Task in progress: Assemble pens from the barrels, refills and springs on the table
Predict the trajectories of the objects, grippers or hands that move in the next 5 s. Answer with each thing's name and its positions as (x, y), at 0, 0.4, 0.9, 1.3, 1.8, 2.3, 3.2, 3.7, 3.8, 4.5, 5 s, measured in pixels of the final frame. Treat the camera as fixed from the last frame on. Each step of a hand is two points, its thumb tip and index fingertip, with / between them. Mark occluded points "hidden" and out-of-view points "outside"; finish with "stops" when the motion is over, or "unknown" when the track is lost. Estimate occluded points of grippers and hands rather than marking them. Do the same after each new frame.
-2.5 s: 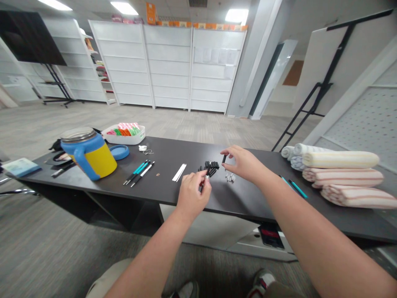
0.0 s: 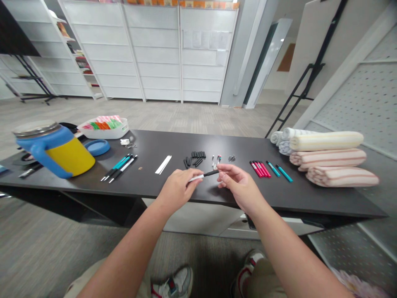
black pen grip: (211, 173) (213, 175) (211, 180) (210, 181) (210, 181) (209, 182) (210, 177) stops
silver pen tip: hidden hidden hidden hidden hidden hidden hidden hidden hidden (228, 169) (221, 178)
left hand: (201, 181)/(203, 176) (202, 182)/(204, 178) (201, 184)/(204, 181) (201, 185)/(204, 183) (201, 185)/(204, 183) (202, 186)/(205, 184) (202, 182)/(205, 179) stops
right hand: (221, 174)/(219, 169) (222, 176)/(227, 171) (217, 182)/(222, 175) (216, 185)/(221, 176) (216, 184)/(222, 175) (214, 187)/(220, 179) (238, 168)/(238, 157) (236, 167)/(236, 159) (236, 167)/(236, 160) (230, 171)/(229, 170) (218, 180)/(216, 177)

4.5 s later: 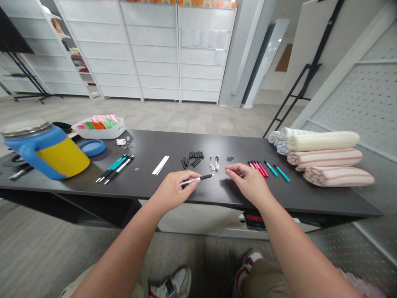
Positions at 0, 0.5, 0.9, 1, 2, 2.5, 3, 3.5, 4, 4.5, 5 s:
white and black pen: (197, 179) (198, 181) (198, 181) (198, 181) (204, 182) (201, 172) (191, 172) (175, 178) (177, 179) (174, 173) (202, 178)
black pen grip: (206, 176) (207, 179) (207, 180) (207, 180) (209, 181) (213, 173) (201, 180) (172, 193) (173, 194) (174, 185) hidden
silver pen tip: (226, 169) (218, 178) (215, 181) (214, 181) hidden hidden hidden hidden hidden hidden hidden
silver pen push button: hidden hidden hidden hidden hidden hidden hidden hidden (212, 154) (207, 153) (212, 178)
left hand: (198, 182)/(202, 180) (199, 183)/(203, 181) (199, 184)/(205, 181) (199, 184)/(205, 181) (201, 184)/(199, 186) (194, 173)/(188, 166) (181, 160)/(185, 159) (178, 159)/(180, 157) (182, 159)/(184, 159) (172, 156)/(181, 159) (201, 183)/(202, 179)
right hand: (227, 171)/(226, 171) (216, 180)/(214, 178) (215, 180)/(215, 187) (215, 179)/(216, 188) (215, 177)/(221, 188) (220, 170)/(219, 181) (207, 184)/(207, 189) (227, 171)/(223, 162) (215, 154)/(214, 152) (208, 156)/(207, 156) (213, 179)/(213, 177)

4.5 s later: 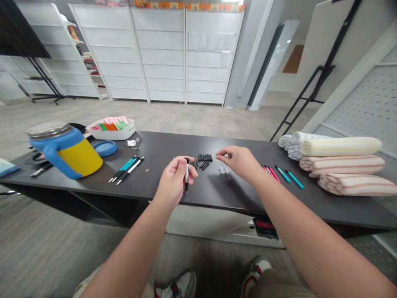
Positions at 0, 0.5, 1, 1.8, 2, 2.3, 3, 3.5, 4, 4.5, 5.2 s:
white and black pen: (187, 175) (213, 182) (213, 184) (213, 184) (213, 184) (213, 184) (214, 185) (215, 187) (214, 186) (214, 186) (208, 181)
silver pen push button: (217, 156) (223, 181) (220, 184) (218, 184) (218, 185) (219, 185) hidden hidden hidden hidden (213, 180)
left hand: (186, 159)/(192, 162) (211, 186)/(212, 182) (211, 189)/(213, 184) (210, 189)/(213, 183) (211, 189)/(213, 183) (211, 190)/(213, 184) (211, 189)/(213, 184) (211, 191)/(214, 185) (212, 190)/(214, 184) (211, 190)/(214, 184) (209, 184)/(207, 183)
right hand: (218, 159)/(217, 159) (224, 183)/(223, 181) (220, 187)/(218, 185) (219, 188)/(218, 187) (220, 187)/(219, 188) (220, 187)/(219, 188) (219, 188)/(219, 191) (219, 186)/(222, 197) (220, 188)/(221, 194) (220, 188)/(220, 195) (223, 184)/(225, 194)

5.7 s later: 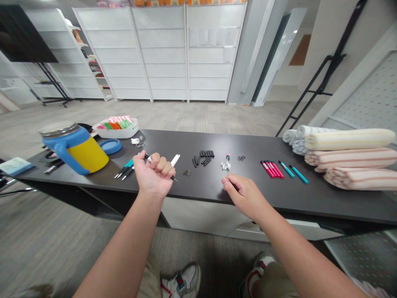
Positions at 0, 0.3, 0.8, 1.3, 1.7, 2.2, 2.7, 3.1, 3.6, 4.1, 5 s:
white and black pen: (159, 167) (162, 166) (165, 168) (160, 148) (155, 149) (159, 162) (157, 164) (149, 161) (147, 161) (145, 160) (141, 159)
left hand: (145, 148)/(151, 168) (148, 148)/(154, 167) (154, 149)/(158, 169) (167, 149)/(162, 150) (156, 151)/(158, 151) (156, 163)/(155, 166) (155, 166)/(154, 166) (148, 163)/(147, 164) (147, 166)/(143, 166) (140, 167)/(135, 170) (136, 164)/(134, 166)

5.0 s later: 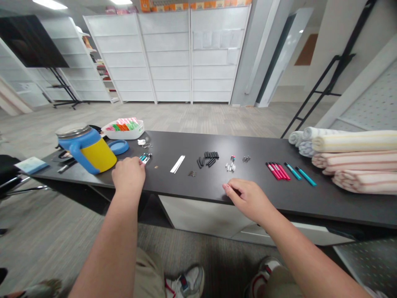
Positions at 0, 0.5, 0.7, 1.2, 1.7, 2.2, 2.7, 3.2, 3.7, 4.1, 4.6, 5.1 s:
white pen refill: (179, 164) (179, 164) (179, 164) (182, 163) (183, 160) (182, 160) (183, 160) (183, 162) (186, 157) (183, 150) (220, 168) (207, 158)
red pen barrel: (272, 171) (272, 171) (272, 171) (272, 171) (272, 171) (270, 169) (264, 170) (260, 166) (230, 171) (231, 175) (222, 182) (206, 167)
left hand: (143, 164)/(141, 166) (166, 161)/(165, 163) (171, 162)/(169, 165) (181, 166)/(177, 168) (179, 165)/(177, 169) (179, 165)/(177, 170) (180, 166)/(177, 170) (182, 165)/(178, 169) (180, 162)/(177, 166) (177, 164)/(182, 162) (216, 187)/(214, 175) (208, 170)/(206, 172)
right hand: (224, 186)/(235, 198) (224, 186)/(235, 198) (225, 184)/(236, 196) (225, 184)/(234, 196) (241, 181)/(247, 191) (276, 174)/(278, 175) (269, 174)/(271, 176) (263, 173)/(264, 174) (235, 176)/(235, 177) (234, 178)/(235, 180) (228, 186)/(227, 186) (237, 172)/(234, 170)

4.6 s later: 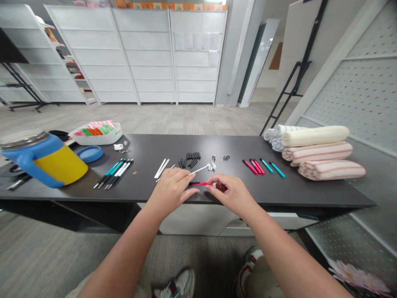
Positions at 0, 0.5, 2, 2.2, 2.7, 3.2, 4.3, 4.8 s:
white pen refill: (199, 170) (186, 160) stops
red pen barrel: (202, 183) (185, 169) stops
left hand: (196, 189)/(194, 177) (187, 173)/(186, 174) (188, 173)/(185, 176) stops
right hand: (208, 187)/(207, 186) (217, 172)/(214, 170) (212, 176)/(210, 175) (211, 177)/(210, 175) (215, 175)/(217, 174) (216, 175)/(216, 176) (214, 173)/(213, 174) (214, 174)/(211, 176)

